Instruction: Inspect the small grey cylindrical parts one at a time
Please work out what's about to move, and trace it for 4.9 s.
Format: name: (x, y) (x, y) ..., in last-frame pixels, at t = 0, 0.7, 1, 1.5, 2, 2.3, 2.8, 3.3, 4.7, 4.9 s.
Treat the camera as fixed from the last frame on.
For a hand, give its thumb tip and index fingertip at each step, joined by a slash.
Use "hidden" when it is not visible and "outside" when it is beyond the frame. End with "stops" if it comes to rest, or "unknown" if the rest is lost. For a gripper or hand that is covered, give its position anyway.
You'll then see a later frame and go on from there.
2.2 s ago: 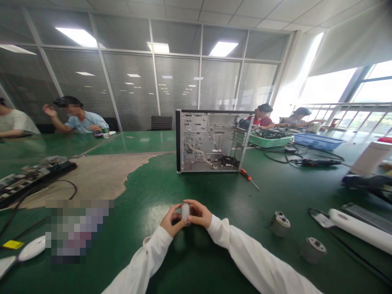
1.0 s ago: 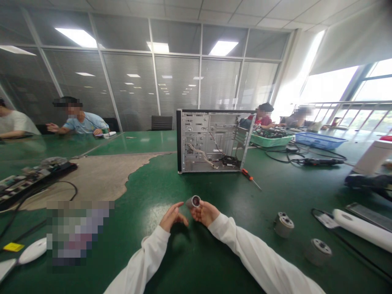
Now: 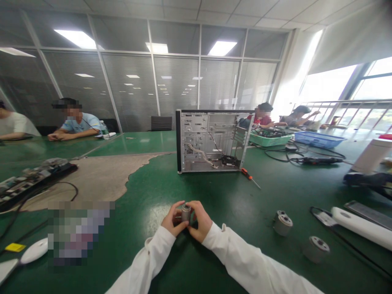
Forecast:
small grey metal cylinder: (186, 214) (177, 206) (185, 211) (182, 212) (182, 212) (183, 212) (182, 212) (183, 212) (291, 238) (292, 238)
left hand: (188, 222)/(182, 204) (175, 207)/(174, 199) (187, 218)/(181, 202) (184, 221)/(182, 206) (183, 222)/(181, 208) (182, 221)/(180, 207) (182, 222)/(180, 207) (183, 221)/(181, 207) (200, 240)/(204, 225) (200, 240)/(204, 225)
right hand: (192, 227)/(187, 205) (193, 221)/(191, 198) (197, 219)/(192, 199) (197, 220)/(190, 201) (194, 220)/(184, 207) (189, 213)/(180, 208) (187, 208)/(181, 206) (191, 209)/(190, 207) (297, 242)/(290, 229) (300, 242)/(292, 230)

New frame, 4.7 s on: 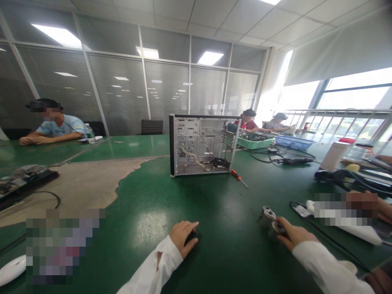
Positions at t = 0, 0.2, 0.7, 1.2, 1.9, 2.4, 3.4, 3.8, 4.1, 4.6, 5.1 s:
small grey metal cylinder: hidden hidden hidden hidden (297, 236) (292, 257) (177, 212) (176, 203) (173, 201) (171, 205) (181, 206)
left hand: (196, 240)/(199, 225) (196, 240)/(199, 226) (195, 241)/(199, 227) (195, 241)/(199, 226) (195, 240)/(198, 226) (196, 240)/(199, 226) (177, 218)/(178, 206) (176, 204)/(168, 196) (171, 200)/(167, 197) (167, 200)/(170, 204) (181, 207)/(174, 199)
right hand: (281, 233)/(275, 223) (283, 233)/(277, 223) (278, 222)/(278, 220) (284, 223)/(283, 220) (290, 235)/(289, 220) (284, 258)/(285, 238) (188, 215)/(189, 197) (187, 216)/(187, 200) (187, 216)/(187, 201) stops

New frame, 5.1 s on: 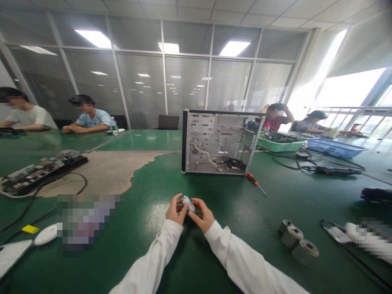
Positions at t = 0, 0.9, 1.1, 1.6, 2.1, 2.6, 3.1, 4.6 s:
small grey metal cylinder: (188, 204) (194, 207) (194, 208) (195, 207) (196, 208) (185, 205) (175, 199) (189, 209)
left hand: (188, 205)/(182, 195) (191, 212)/(193, 201) (194, 216)/(192, 198) (194, 215)/(193, 199) (193, 212)/(198, 204) (186, 204)/(183, 195) (170, 195)/(169, 195) (192, 217)/(192, 206)
right hand: (190, 214)/(192, 201) (197, 206)/(195, 203) (202, 202)/(193, 205) (201, 203)/(195, 203) (198, 205)/(196, 202) (196, 201)/(194, 204) (195, 204)/(194, 203) (193, 204)/(191, 202)

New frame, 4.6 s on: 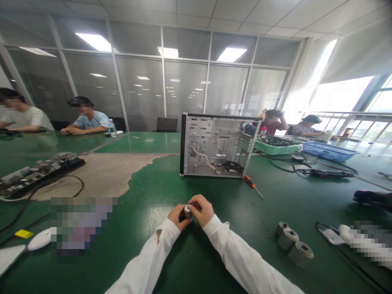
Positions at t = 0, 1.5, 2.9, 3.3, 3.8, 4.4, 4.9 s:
small grey metal cylinder: (187, 212) (190, 218) (316, 260) (316, 260) (316, 258) (315, 259) hidden
left hand: (190, 220)/(190, 209) (188, 228)/(191, 219) (184, 216)/(188, 216) stops
right hand: (191, 207)/(190, 205) (190, 226)/(185, 211) (202, 225)/(192, 214) (227, 237)/(219, 235) (325, 251)/(320, 247) (322, 253)/(320, 252) (306, 268)/(304, 247)

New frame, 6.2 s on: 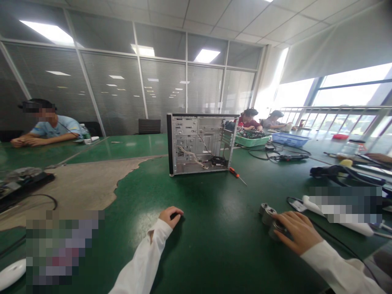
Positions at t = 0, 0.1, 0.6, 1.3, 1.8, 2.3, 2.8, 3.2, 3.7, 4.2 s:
small grey metal cylinder: (277, 229) (274, 233) (198, 220) (179, 211) (176, 206) (172, 208) (169, 208) (169, 204) (173, 204) (184, 209)
left hand: (179, 216)/(184, 215) (179, 216)/(183, 215) (177, 215)/(182, 210) (182, 216)/(181, 205) (174, 205)/(170, 198) (169, 205)/(176, 204) (167, 205)/(173, 201) (164, 201)/(162, 201) (178, 207)/(173, 199) (185, 214)/(186, 206)
right hand: (278, 231)/(272, 219) (275, 234)/(269, 222) (199, 228)/(192, 208) (189, 202)/(189, 198) (189, 204)/(187, 202) (188, 206)/(186, 205) (187, 206)/(186, 205) (187, 207)/(186, 205) (187, 208)/(185, 203) (185, 211)/(185, 202)

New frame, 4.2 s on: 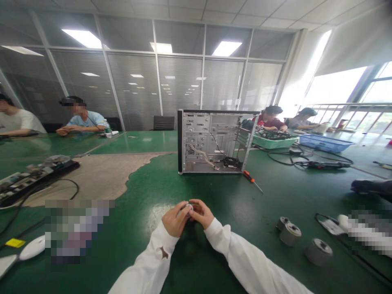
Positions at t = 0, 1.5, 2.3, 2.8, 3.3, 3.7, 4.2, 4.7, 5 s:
small grey metal cylinder: (188, 210) (189, 213) (177, 204) (181, 215) (186, 210) (185, 210) (184, 209) (185, 209) (179, 207)
left hand: (189, 216)/(191, 208) (190, 219)/(191, 208) (174, 199)/(174, 200) (180, 206)/(183, 203) (186, 214)/(187, 204) (187, 217)/(183, 201) (185, 216)/(184, 205) (185, 216)/(183, 206) (181, 214)/(179, 204)
right hand: (190, 212)/(190, 203) (192, 212)/(190, 203) (194, 206)/(190, 203) (195, 205)/(189, 204) (194, 205)/(190, 203) (192, 209)/(190, 204) (187, 207)/(184, 204) (191, 202)/(189, 201) (197, 210)/(195, 209)

